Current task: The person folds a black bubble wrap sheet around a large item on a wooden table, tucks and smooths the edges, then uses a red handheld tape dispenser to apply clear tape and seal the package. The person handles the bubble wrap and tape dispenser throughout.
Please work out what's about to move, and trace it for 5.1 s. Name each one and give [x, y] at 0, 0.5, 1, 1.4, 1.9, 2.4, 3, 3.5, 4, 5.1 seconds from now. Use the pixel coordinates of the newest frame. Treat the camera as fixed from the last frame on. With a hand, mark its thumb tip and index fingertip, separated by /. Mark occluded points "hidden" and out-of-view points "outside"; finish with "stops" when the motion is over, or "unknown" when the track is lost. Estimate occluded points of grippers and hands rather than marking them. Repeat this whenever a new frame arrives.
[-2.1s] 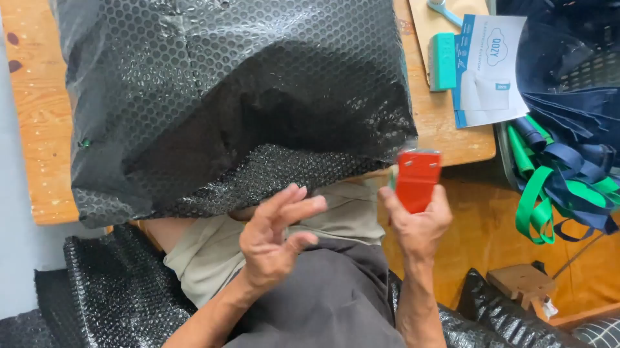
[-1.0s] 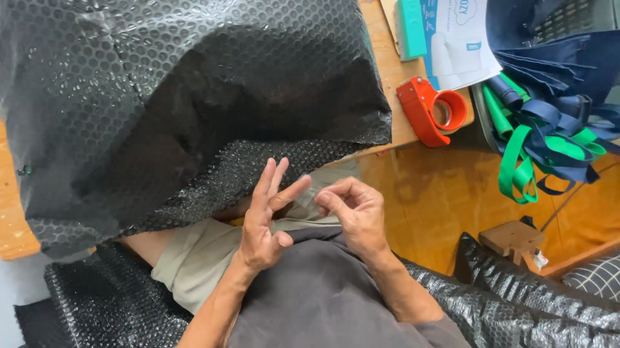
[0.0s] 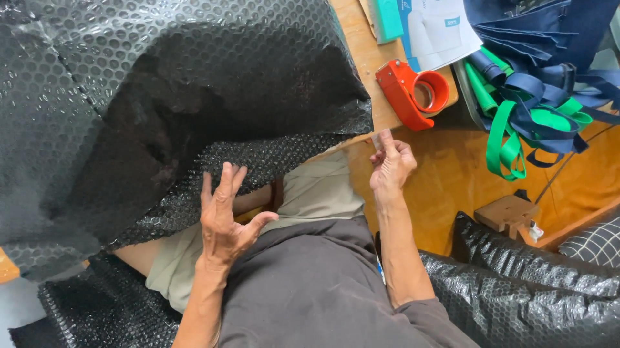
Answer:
black bubble wrap package: [170, 111] [170, 111] [153, 88] [158, 81] [161, 77] [159, 77] [161, 76] [160, 67] [166, 82] [159, 75]
piece of clear tape: [379, 140] hidden hidden hidden [303, 160] [303, 160] [303, 160] [303, 160] hidden hidden
left hand: [280, 216]/[227, 164] [204, 196]/[167, 172] [130, 165]/[129, 156] [112, 166]/[126, 162] [121, 161]/[132, 161] [119, 162]/[126, 160] [82, 192]/[115, 182] [63, 204]/[63, 182] [112, 193]/[76, 180] [71, 251]/[53, 254]
right hand: [384, 128]/[388, 142] [386, 141]/[384, 156] [233, 140]/[230, 127] [239, 126]/[235, 113] [289, 91]/[287, 96] [318, 85]/[312, 86] [315, 85]/[310, 84] [311, 88]/[308, 86] [204, 171]/[194, 166] [110, 192]/[82, 177]

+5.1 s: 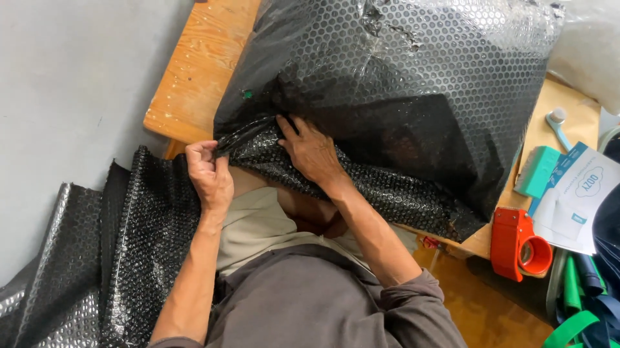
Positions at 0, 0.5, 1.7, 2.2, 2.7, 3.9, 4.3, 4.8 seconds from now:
black bubble wrap package: [383, 102] [383, 104] [371, 101] stops
left hand: [220, 151]/[212, 144] [273, 133]/[266, 115] [311, 113]/[305, 113] [304, 128]/[292, 127] [307, 128]/[296, 123] [331, 122]/[331, 120] [326, 117]/[335, 116] [320, 115]/[334, 115]
right hand: [281, 138]/[278, 117] [281, 141]/[282, 117] [450, 182]/[444, 181] [447, 184]/[452, 184] [478, 178]/[421, 161] [480, 184]/[433, 161] [485, 181]/[465, 173] [490, 197]/[463, 183]

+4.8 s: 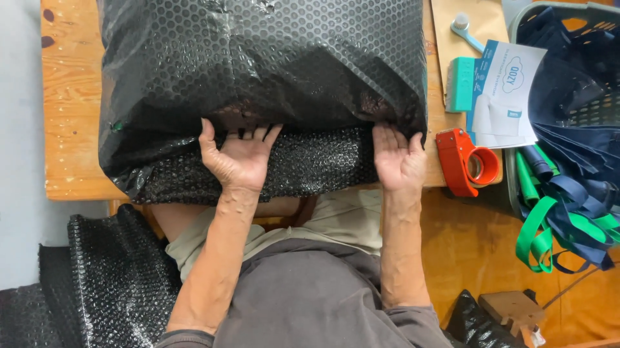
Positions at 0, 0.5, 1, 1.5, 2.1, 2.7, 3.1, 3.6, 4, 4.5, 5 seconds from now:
left hand: [203, 120]/[231, 111] [197, 119]/[234, 111] [200, 120]/[233, 114] [217, 128]/[250, 140] [242, 97]/[264, 90] [272, 137]/[282, 113] [310, 125]/[316, 130] [313, 133]/[310, 140] [343, 134]/[335, 136] [366, 152]/[344, 152] [273, 134]/[295, 71]
right hand: [420, 129]/[396, 125] [290, 210]/[293, 169] [308, 182]/[300, 182] [313, 170]/[299, 168] [311, 171]/[298, 175] [307, 173]/[299, 173] [311, 171]/[304, 176] [311, 173]/[307, 176] [310, 174]/[308, 179] [316, 177]/[309, 179] [317, 176]/[303, 179]

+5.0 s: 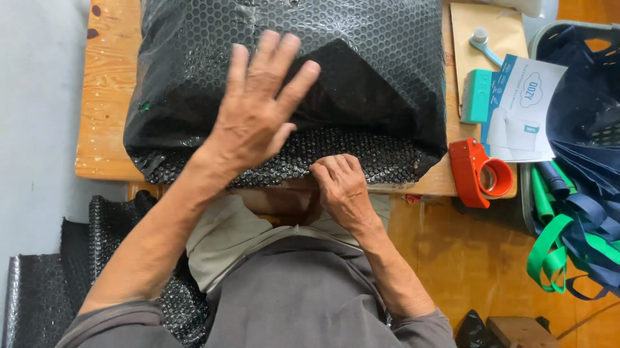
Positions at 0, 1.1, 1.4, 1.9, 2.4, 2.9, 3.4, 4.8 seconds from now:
black bubble wrap package: [290, 75] [288, 76] [288, 75] [285, 72] [285, 72] [286, 70] [282, 63] [280, 53]
left hand: [289, 126]/[315, 64] [271, 132]/[289, 75] [267, 87]/[289, 82] [282, 128]/[287, 118] [334, 94]/[329, 100] [340, 138]/[319, 105] [323, 88]/[315, 87] [297, 99]/[284, 98]
right hand: [328, 169]/[314, 172] [325, 167]/[315, 170] [326, 164]/[313, 168] [326, 158]/[313, 165] [325, 160]/[315, 166] [325, 156]/[314, 161] [328, 123]/[317, 129] [304, 108]/[312, 109]

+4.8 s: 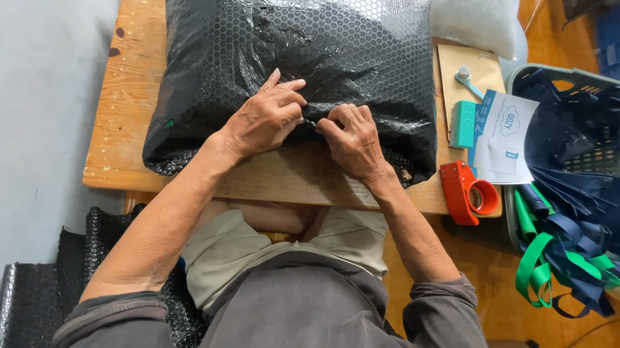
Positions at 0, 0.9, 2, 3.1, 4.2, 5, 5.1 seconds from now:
black bubble wrap package: [295, 77] [297, 75] [300, 78] [300, 76] [311, 87] [297, 85] [299, 83]
piece of clear tape: hidden hidden hidden hidden [398, 214] [413, 208] [397, 196]
right hand: [316, 125]/[322, 127] [360, 126]/[349, 116] [418, 141]/[418, 146] [326, 112]/[331, 111] [434, 223]/[414, 213] [423, 207]/[425, 209] [388, 202]/[401, 204]

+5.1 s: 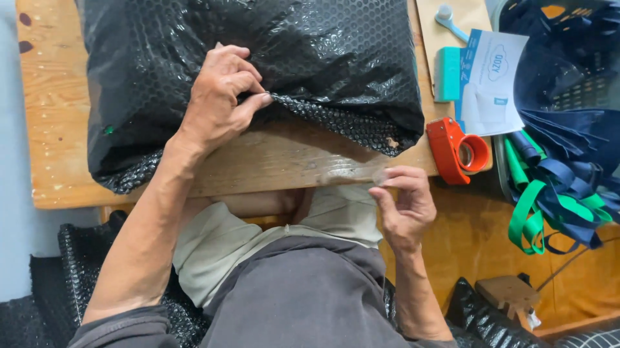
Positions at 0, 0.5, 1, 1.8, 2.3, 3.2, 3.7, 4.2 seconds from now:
black bubble wrap package: [252, 60] [240, 52] [237, 52] [239, 50] [240, 51] [239, 46] stops
piece of clear tape: [381, 177] [265, 117] [267, 101] [268, 94] [269, 105] [269, 94] [268, 94] [274, 92]
right hand: [372, 185]/[386, 185] [273, 123]/[279, 117] [274, 108]/[282, 102] [266, 97]/[275, 96] [271, 117]/[278, 115] [267, 94]/[276, 94] [267, 93]/[273, 96] [275, 99]/[285, 68]

